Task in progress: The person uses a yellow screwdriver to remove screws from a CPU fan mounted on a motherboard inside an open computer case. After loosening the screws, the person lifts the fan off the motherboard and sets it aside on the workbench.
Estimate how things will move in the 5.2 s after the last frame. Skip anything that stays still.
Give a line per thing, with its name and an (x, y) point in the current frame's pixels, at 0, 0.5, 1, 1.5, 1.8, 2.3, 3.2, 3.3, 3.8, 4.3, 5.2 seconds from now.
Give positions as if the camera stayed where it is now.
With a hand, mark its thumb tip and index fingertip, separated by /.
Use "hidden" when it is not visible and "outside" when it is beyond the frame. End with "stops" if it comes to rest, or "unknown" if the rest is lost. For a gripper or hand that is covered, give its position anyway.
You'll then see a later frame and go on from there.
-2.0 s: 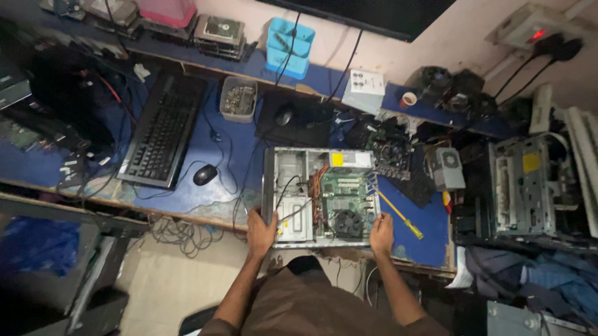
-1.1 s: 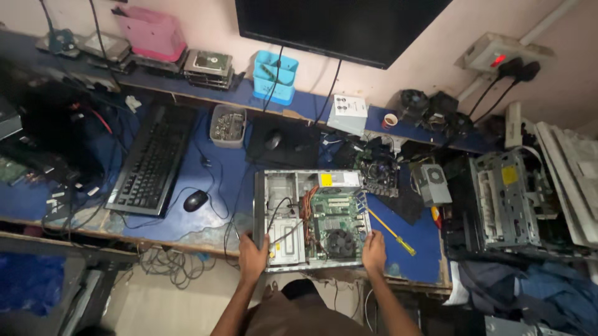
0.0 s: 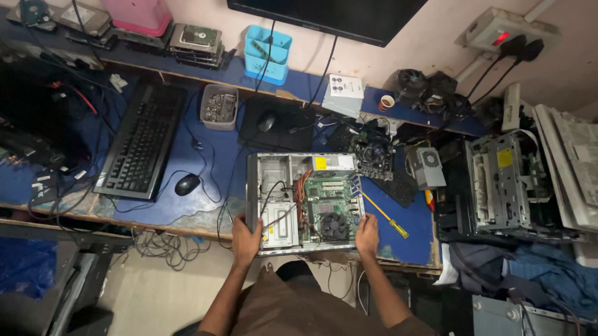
yellow screwdriver: (385, 215) (385, 215) (385, 215) (385, 215) (385, 215) (385, 215) (378, 214) (379, 215) (391, 212) (397, 193) (397, 207)
left hand: (260, 219)/(243, 215) (260, 219)/(243, 215) (260, 219)/(244, 216) (261, 218)/(245, 215) (262, 219)/(244, 216) (264, 223)/(244, 218) (258, 225)/(243, 225) (257, 224)/(242, 224) (248, 226)/(240, 224) (285, 223)/(274, 214) (287, 177)/(283, 169)
right hand: (364, 214)/(366, 212) (363, 215)/(365, 213) (363, 214)/(365, 212) (364, 211)/(366, 210) (364, 212)/(366, 209) (366, 215)/(368, 212) (382, 225)/(387, 217) (384, 225)/(386, 219) (400, 224)/(397, 225) (401, 216)/(402, 206) (400, 223)/(399, 218)

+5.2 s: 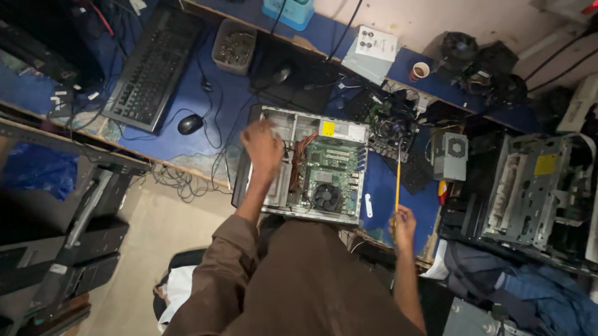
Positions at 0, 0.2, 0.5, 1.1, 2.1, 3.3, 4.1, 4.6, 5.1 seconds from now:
yellow screwdriver: (397, 191) (394, 197) (389, 196) (390, 191) (393, 193) (384, 182) (382, 219) (383, 225) (387, 235)
red and orange power cable bundle: (301, 152) (301, 152) (303, 147) (297, 147) (291, 120) (276, 134) stops
left hand: (277, 136)/(275, 126) (308, 158)/(294, 151) (307, 160)/(298, 155) (296, 145)/(293, 145) (290, 116)/(291, 108) (300, 189)/(300, 180) (312, 216)/(316, 185) (309, 218)/(316, 189) (313, 212)/(313, 190)
right hand: (395, 208)/(396, 203) (390, 214)/(392, 209) (387, 215)/(388, 210) (388, 215)/(391, 209) (393, 218)/(395, 213) (389, 217)/(396, 203) (403, 238)/(400, 222) (402, 241)/(398, 226) (407, 250)/(402, 236)

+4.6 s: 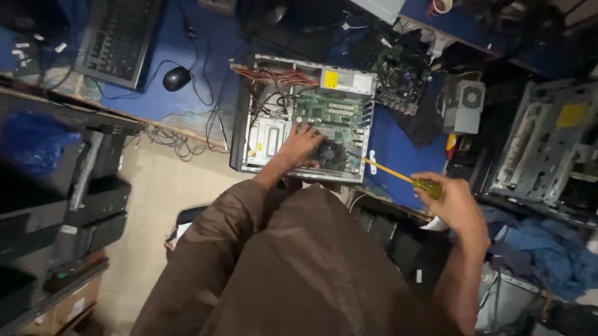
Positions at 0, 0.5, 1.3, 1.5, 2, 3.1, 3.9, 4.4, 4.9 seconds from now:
yellow screwdriver: (397, 175) (400, 185) (386, 179) (384, 180) (386, 180) (418, 189) (402, 187) (400, 190) (380, 177)
left hand: (317, 168)/(323, 137) (320, 162)/(321, 138) (330, 168)/(337, 138) (329, 169)/(337, 137) (329, 169)/(337, 138) (355, 166)/(362, 157) (346, 167)/(347, 164) (331, 164)/(335, 148) (335, 174)/(339, 146)
right hand: (416, 191)/(413, 175) (421, 201)/(416, 186) (403, 193)/(397, 179) (401, 192)/(395, 179) (399, 191)/(395, 178) (463, 213)/(461, 200) (422, 203)/(418, 192) (421, 204)/(417, 193) (393, 186)/(394, 173)

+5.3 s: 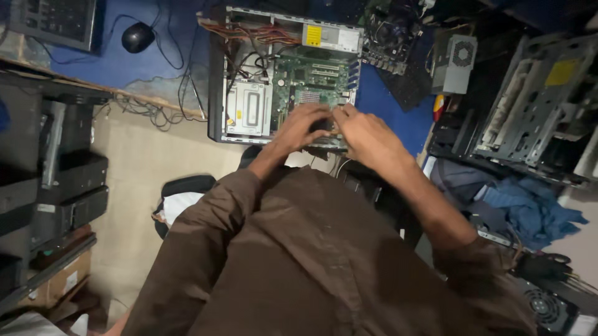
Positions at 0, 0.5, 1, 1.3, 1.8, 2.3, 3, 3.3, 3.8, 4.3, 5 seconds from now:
yellow screwdriver: (336, 126) (335, 130) (329, 125) (341, 130) (343, 131) (351, 126) (363, 122) (350, 127) (342, 135) (341, 128) (346, 127)
left hand: (326, 136)/(329, 116) (333, 136)/(336, 130) (333, 134)/(340, 129) (339, 136)/(343, 128) (340, 134)/(346, 130) (345, 133)/(349, 127) (350, 133)/(353, 126) (341, 133)/(344, 124) (337, 134)/(337, 126) (331, 131)/(346, 119) (340, 131)/(349, 125)
right hand: (349, 148)/(340, 119) (340, 123)/(356, 121) (348, 141)/(329, 123) (345, 121)/(360, 123) (350, 140)/(343, 129) (367, 137)/(357, 115) (179, 276)/(134, 260) (211, 290)/(182, 265) (339, 134)/(358, 130) (337, 136)/(339, 122) (349, 133)/(341, 124)

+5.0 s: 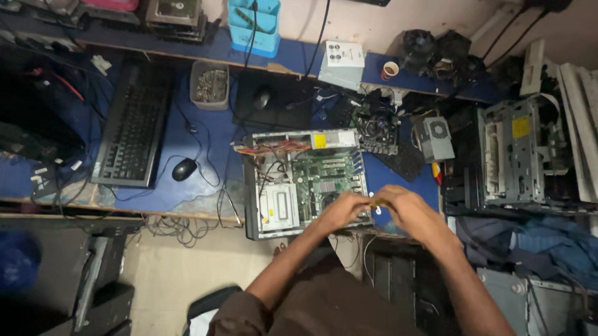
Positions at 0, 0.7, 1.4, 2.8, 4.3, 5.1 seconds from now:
right hand: (383, 205)/(375, 199) (390, 215)/(375, 204) (394, 215)/(368, 199) (395, 218)/(377, 207) (388, 220)/(369, 201) (369, 201)/(374, 196)

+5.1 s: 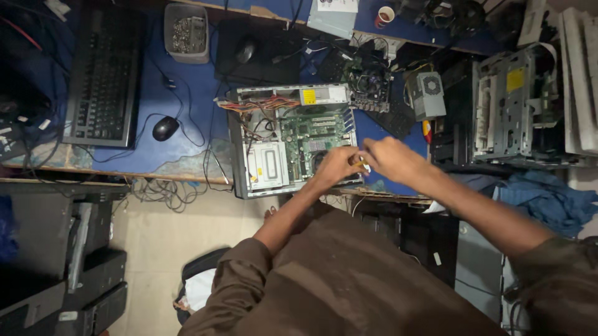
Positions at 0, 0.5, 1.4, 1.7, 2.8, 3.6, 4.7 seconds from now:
yellow screwdriver: (360, 161) (365, 163) (364, 160) (365, 163) (366, 161) (352, 139) (327, 137)
left hand: (363, 172)/(355, 162) (360, 171)/(355, 163) (362, 172)/(360, 163) (360, 171)/(360, 165) (357, 171)/(354, 164) (338, 146)/(340, 139) (320, 151)/(319, 144)
right hand: (361, 154)/(366, 150) (366, 168)/(365, 147) (370, 163)/(366, 151) (365, 166)/(363, 153) (370, 167)/(369, 149) (354, 135)/(362, 129) (326, 134)/(327, 129)

